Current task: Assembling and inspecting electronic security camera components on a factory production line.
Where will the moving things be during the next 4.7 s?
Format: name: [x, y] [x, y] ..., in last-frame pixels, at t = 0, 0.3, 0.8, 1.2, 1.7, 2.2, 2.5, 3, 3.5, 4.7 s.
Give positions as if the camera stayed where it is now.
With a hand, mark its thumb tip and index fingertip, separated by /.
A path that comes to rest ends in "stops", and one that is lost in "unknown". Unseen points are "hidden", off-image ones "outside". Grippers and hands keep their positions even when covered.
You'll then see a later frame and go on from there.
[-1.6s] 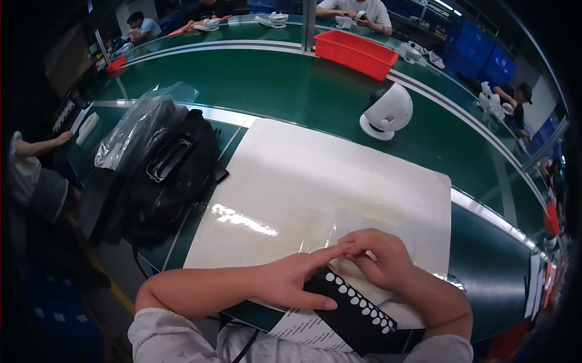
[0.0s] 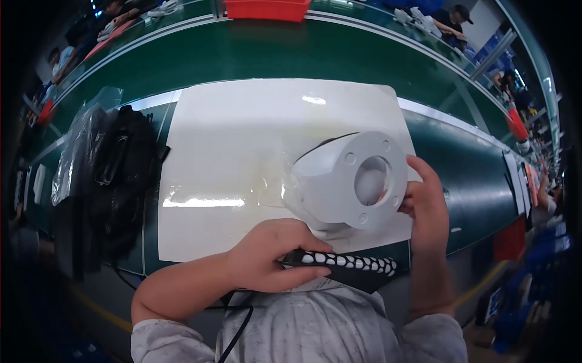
black adhesive pad sheet with white backing: [336, 270] [335, 260] [337, 259] [336, 255] [336, 254] [336, 252] stops
round black rubber foot pad: hidden hidden hidden hidden hidden [342, 299] [405, 181] [391, 149] [393, 154] [393, 154]
round black rubber foot pad: hidden hidden hidden hidden hidden hidden hidden [404, 114] [390, 134] [358, 161]
round black rubber foot pad: hidden hidden hidden hidden [421, 240] [393, 332] [476, 134] [449, 93] [447, 170] [398, 84]
left hand: [319, 274]/[326, 255] [319, 262]/[317, 239] [307, 261]/[298, 251] [317, 260]/[300, 255] [317, 261]/[303, 253] [317, 257]/[300, 251] [321, 259]/[301, 254] [319, 258]/[302, 249] [321, 257]/[305, 246] [323, 254]/[309, 242]
right hand: [415, 185]/[399, 168] [358, 272]/[377, 248] [369, 261]/[391, 236] [379, 254]/[394, 243] [375, 256]/[396, 246] [358, 304]/[376, 311] [409, 201]/[471, 136] [410, 161]/[448, 92] [375, 233]/[428, 161] [366, 158]/[392, 86]

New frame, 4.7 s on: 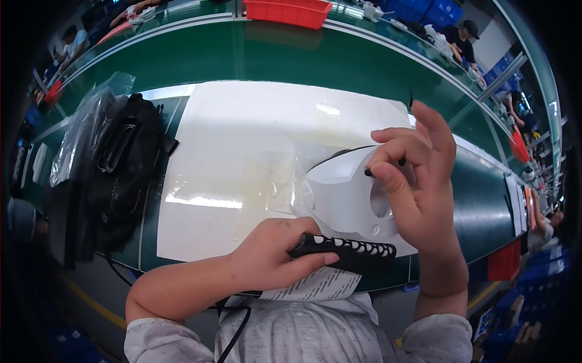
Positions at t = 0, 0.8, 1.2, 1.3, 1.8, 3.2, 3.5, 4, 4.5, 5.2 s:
round black rubber foot pad: [411, 99] [413, 190] [373, 232] [372, 233] stops
round black rubber foot pad: hidden hidden hidden hidden hidden [409, 219] [400, 226] [400, 225] [398, 223] hidden
left hand: [326, 262]/[312, 248] [328, 262]/[315, 248] [325, 262]/[315, 249] [325, 263]/[314, 250] [327, 266]/[316, 251] [327, 264]/[309, 251] [324, 260]/[309, 249] [327, 265]/[309, 251] [323, 264]/[313, 246] [331, 255]/[319, 235]
right hand: [377, 168]/[407, 101] [394, 220]/[397, 201] [377, 234]/[381, 229] [378, 236]/[381, 228] [376, 282]/[383, 231] [406, 237]/[444, 193] [400, 234]/[411, 211] [403, 228]/[408, 217] [404, 243]/[417, 220] [368, 268]/[386, 225]

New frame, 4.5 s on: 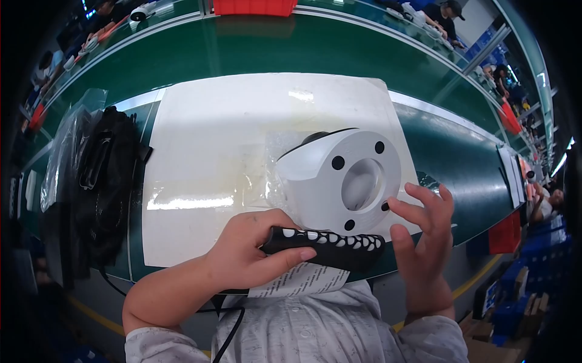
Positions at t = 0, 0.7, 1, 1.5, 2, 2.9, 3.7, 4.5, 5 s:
white dome security camera: [339, 180] [339, 180] [354, 174] [343, 172] [327, 122] [412, 67] [394, 56] [404, 34] [404, 34]
black adhesive pad sheet with white backing: [324, 251] [326, 241] [333, 256] [315, 229] [311, 232] [327, 259] [326, 263] [259, 204] [268, 193]
left hand: [306, 257]/[294, 239] [315, 247]/[301, 226] [326, 247]/[315, 221] [330, 248]/[318, 223] [323, 248]/[312, 230] [306, 265]/[302, 241] [302, 266]/[301, 239] [242, 158]/[233, 155] [197, 134]/[199, 116]
right hand: [395, 227]/[405, 201] [359, 256]/[374, 209] [396, 221]/[400, 191] [379, 166]/[357, 145] [370, 68]/[339, 70] [361, 67]/[392, 55] [361, 72]/[378, 64] [272, 179]/[251, 124] [275, 138]/[262, 118]

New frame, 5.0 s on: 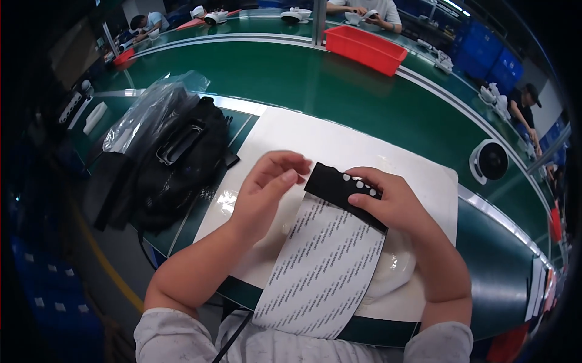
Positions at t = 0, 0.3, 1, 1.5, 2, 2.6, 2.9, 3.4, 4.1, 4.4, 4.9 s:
black adhesive pad sheet with white backing: [327, 245] [325, 252] [319, 246] [324, 243] [324, 260] [326, 259] stops
left hand: [293, 176]/[299, 158] [310, 201]/[316, 197] [297, 206]/[305, 207] [308, 204]/[312, 207] [327, 214]/[336, 217] [335, 214]/[338, 222] [335, 215]/[339, 223] [332, 219]/[339, 225] [332, 218]/[342, 221] [338, 213]/[344, 219] [333, 219]/[340, 225]
right hand: [353, 202]/[348, 179] [350, 205]/[349, 176] [332, 200]/[329, 172] [334, 197]/[333, 171] [352, 201]/[348, 173] [355, 202]/[352, 173] stops

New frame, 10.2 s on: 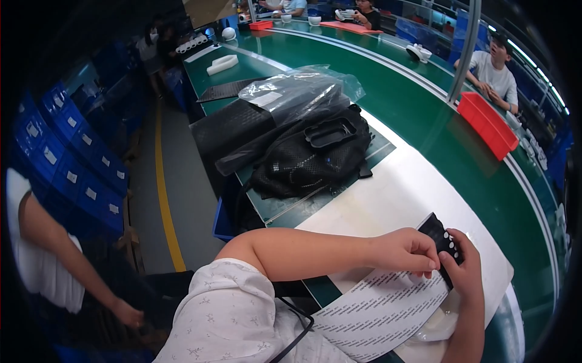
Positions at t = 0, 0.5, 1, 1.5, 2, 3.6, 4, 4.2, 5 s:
left hand: [431, 266]/[432, 270] [426, 268]/[429, 273] [422, 269]/[427, 273] stops

